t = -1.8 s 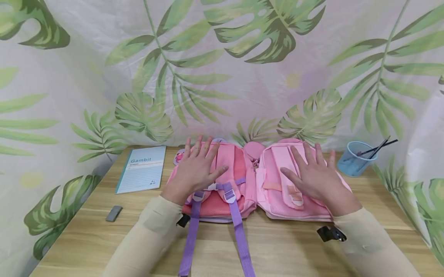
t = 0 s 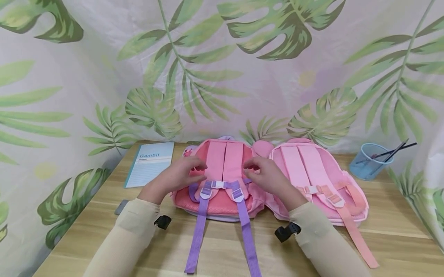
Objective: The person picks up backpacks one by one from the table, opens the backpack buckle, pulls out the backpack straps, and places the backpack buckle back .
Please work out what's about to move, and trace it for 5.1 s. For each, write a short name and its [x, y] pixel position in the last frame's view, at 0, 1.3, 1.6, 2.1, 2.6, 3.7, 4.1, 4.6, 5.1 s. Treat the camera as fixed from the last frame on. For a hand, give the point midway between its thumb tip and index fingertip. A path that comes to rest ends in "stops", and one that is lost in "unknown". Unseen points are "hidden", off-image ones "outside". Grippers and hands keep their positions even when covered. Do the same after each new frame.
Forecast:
left hand: [198, 174] [207, 185] [209, 185] [209, 185] [208, 185] [208, 184] [208, 184] [207, 183] [204, 180]
right hand: [235, 169] [214, 186] [214, 186] [215, 186] [216, 185] [221, 176] [224, 183] [224, 182] [215, 181]

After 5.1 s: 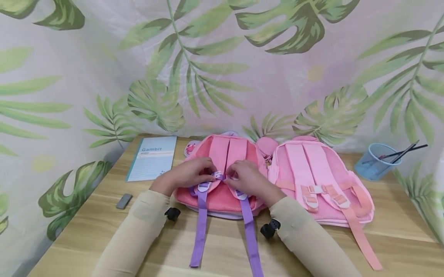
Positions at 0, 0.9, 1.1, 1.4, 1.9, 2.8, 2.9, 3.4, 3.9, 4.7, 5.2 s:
purple backpack chest strap with white buckle: [218, 175] [217, 170] [216, 169] [216, 167] stops
left hand: [208, 177] [205, 172] stops
right hand: [218, 178] [216, 172] [216, 171] [214, 168] [216, 166] [208, 168] [208, 168] [212, 168] stops

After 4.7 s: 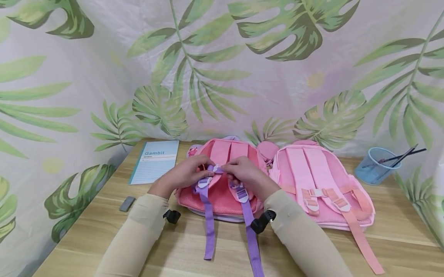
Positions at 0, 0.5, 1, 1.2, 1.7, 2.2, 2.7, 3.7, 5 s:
left hand: [207, 171] [207, 172] [208, 173] [208, 175] [207, 176] [205, 181] [209, 172] stops

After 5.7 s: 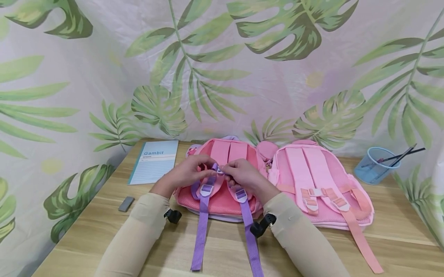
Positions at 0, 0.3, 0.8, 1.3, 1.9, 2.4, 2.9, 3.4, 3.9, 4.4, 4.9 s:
left hand: [209, 170] [209, 174] [208, 182] [209, 184] [210, 173] [212, 167] stops

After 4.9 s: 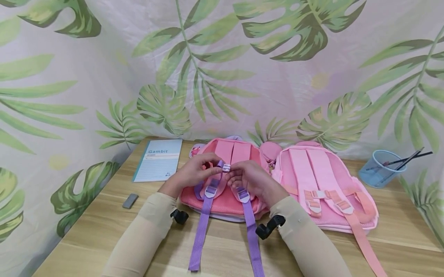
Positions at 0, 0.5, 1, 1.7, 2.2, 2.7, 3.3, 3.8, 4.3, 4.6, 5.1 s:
left hand: [215, 168] [214, 172] [214, 181] [214, 183] [214, 181] [216, 164] [215, 163] [216, 165] [217, 167] stops

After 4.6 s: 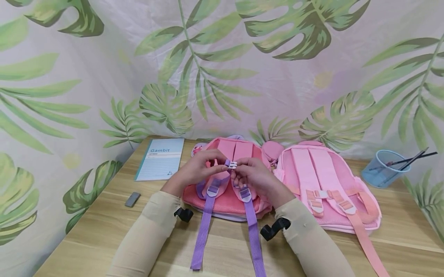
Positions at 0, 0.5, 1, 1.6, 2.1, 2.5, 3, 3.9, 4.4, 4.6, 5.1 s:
purple backpack chest strap with white buckle: [230, 165] [230, 167] [230, 170] [233, 169] [233, 170] [236, 171] [243, 177] [243, 184] [246, 182] [246, 182] [255, 183]
left hand: [220, 167] [220, 169] [216, 182] [216, 182] [216, 182] [216, 182] [216, 182] [215, 181] [217, 179] [222, 175] [256, 175]
right hand: [224, 168] [225, 166] [226, 166] [234, 163] [235, 164] [242, 165] [253, 174] [260, 189] [267, 184] [277, 182] [308, 180]

